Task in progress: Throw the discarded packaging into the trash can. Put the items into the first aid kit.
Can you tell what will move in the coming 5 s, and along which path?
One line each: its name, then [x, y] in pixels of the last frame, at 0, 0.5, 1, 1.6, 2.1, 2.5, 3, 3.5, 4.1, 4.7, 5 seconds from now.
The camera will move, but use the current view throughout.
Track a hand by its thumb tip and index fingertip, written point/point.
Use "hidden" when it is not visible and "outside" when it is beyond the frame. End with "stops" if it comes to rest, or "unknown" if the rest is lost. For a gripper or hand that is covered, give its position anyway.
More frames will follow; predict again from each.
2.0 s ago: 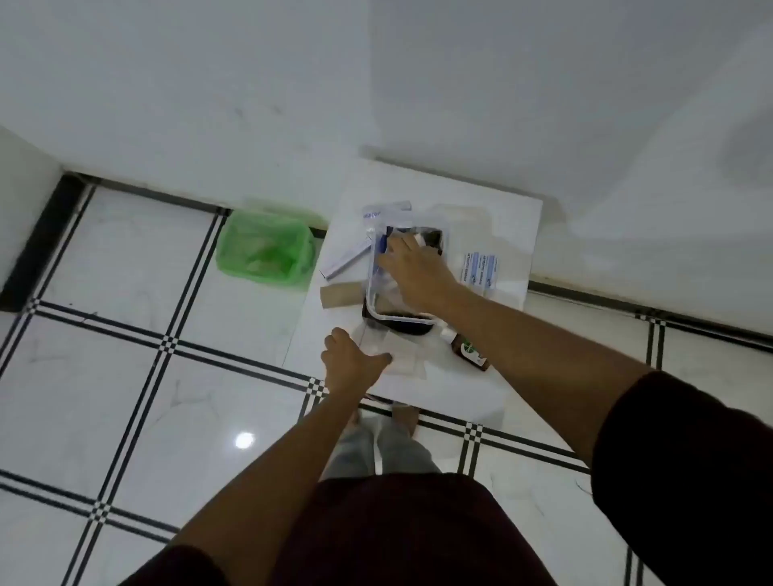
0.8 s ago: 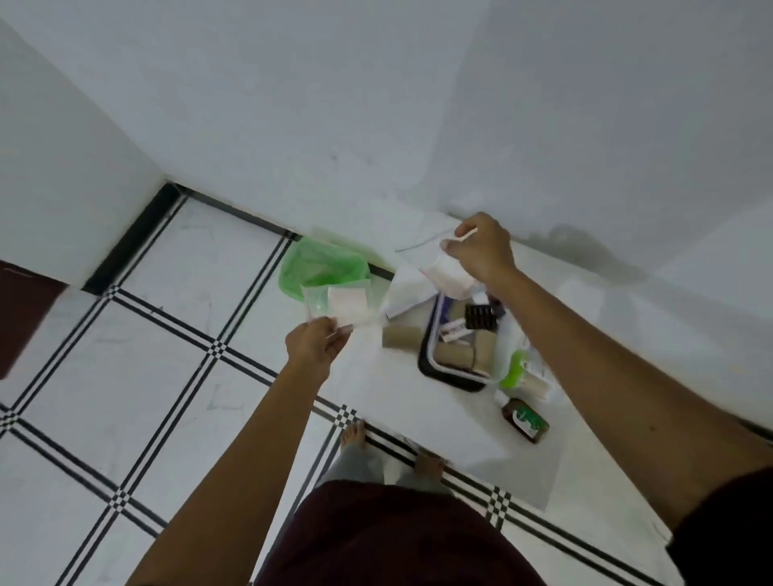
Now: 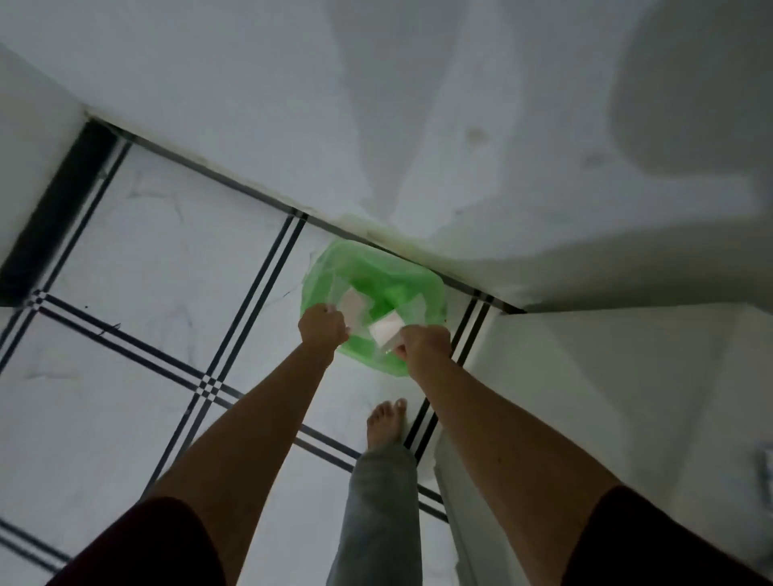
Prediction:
clear plastic wrapper with pale pad: [350, 304] [376, 319] hidden hidden hidden hidden hidden hidden hidden hidden hidden
clear plastic wrapper with pale pad: [388, 327] [374, 314] stops
left hand: [340, 313]/[333, 314] [390, 368]/[387, 344] outside outside outside outside outside outside outside outside outside
right hand: [399, 337]/[410, 336] [446, 373]/[447, 365] outside outside outside outside outside outside outside outside outside

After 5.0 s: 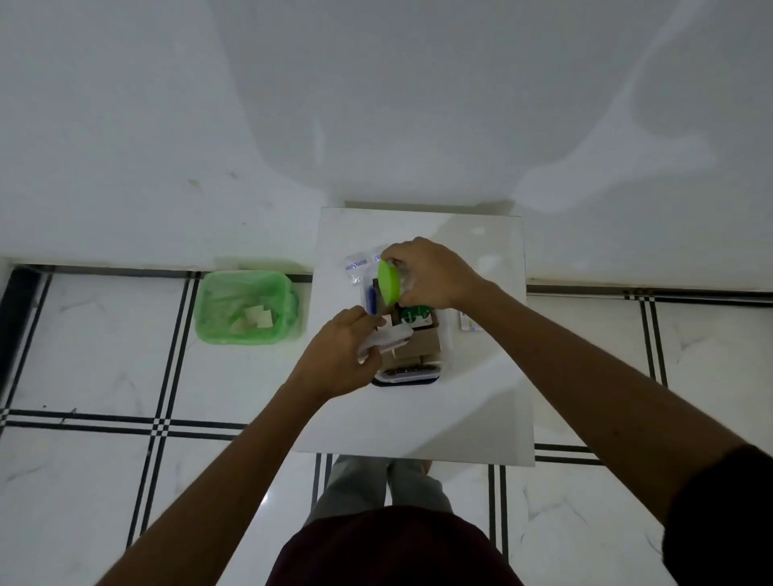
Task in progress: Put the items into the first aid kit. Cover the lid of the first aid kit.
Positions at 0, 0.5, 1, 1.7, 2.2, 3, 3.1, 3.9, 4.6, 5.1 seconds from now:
long white thermometer case: [385, 338] [363, 304] [373, 310] stops
silver pill strip with purple print: [361, 266] [361, 266] [361, 266] [368, 260] [344, 246] [371, 355] [385, 356] [414, 362] [414, 348] [414, 348]
blue and white plaster packets: [469, 323] [469, 323] [469, 323] [473, 296] [481, 281] [410, 329] stops
clear plastic first aid box: [406, 330] [406, 330] [406, 330] [406, 330] [406, 330] [406, 330] [406, 330] [406, 330] [404, 323] [371, 333]
black lid with first aid label: [405, 382] [405, 382] [405, 382] [405, 382] [405, 382] [405, 382] [405, 382] [405, 382] [405, 382] [420, 337]
left hand: [374, 350]/[382, 326] [361, 314]/[337, 290] [379, 307]/[360, 292] [369, 281]/[344, 259] [340, 257]/[329, 256] [352, 354]/[349, 345] [370, 355]/[366, 346] [407, 371]/[383, 350] [384, 355]/[383, 326] [338, 366]/[337, 337]
right hand: [397, 309]/[387, 266] [421, 306]/[412, 280] [420, 302]/[415, 283] [456, 311]/[499, 288] [478, 283]/[482, 280] [420, 316]/[408, 307] [422, 321]/[409, 303] [422, 362]/[429, 337] [463, 324]/[461, 324] [431, 361]/[441, 366]

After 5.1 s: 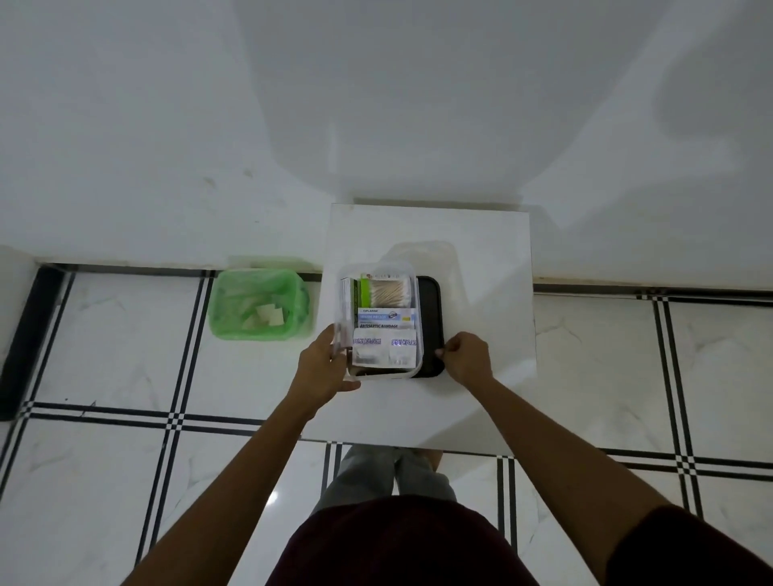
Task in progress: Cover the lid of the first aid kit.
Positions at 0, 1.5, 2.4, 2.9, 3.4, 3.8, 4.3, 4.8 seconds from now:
clear plastic first aid box: [379, 321] [398, 319] [400, 317] [401, 315] [401, 315] hidden hidden hidden
black lid with first aid label: [428, 327] [398, 308] stops
left hand: [347, 352]/[346, 325] [357, 305]/[353, 282] [374, 309]/[367, 312] [357, 296]/[362, 314] [358, 287]/[369, 318] [370, 288]/[355, 278] [388, 286]/[374, 254] [390, 284]/[373, 249]
right hand: [438, 352]/[447, 356] [433, 315]/[438, 321] [433, 307]/[433, 320] [439, 302]/[437, 314] [441, 281]/[443, 304] [436, 280]/[443, 279] [406, 295]/[432, 260] [399, 295]/[429, 255]

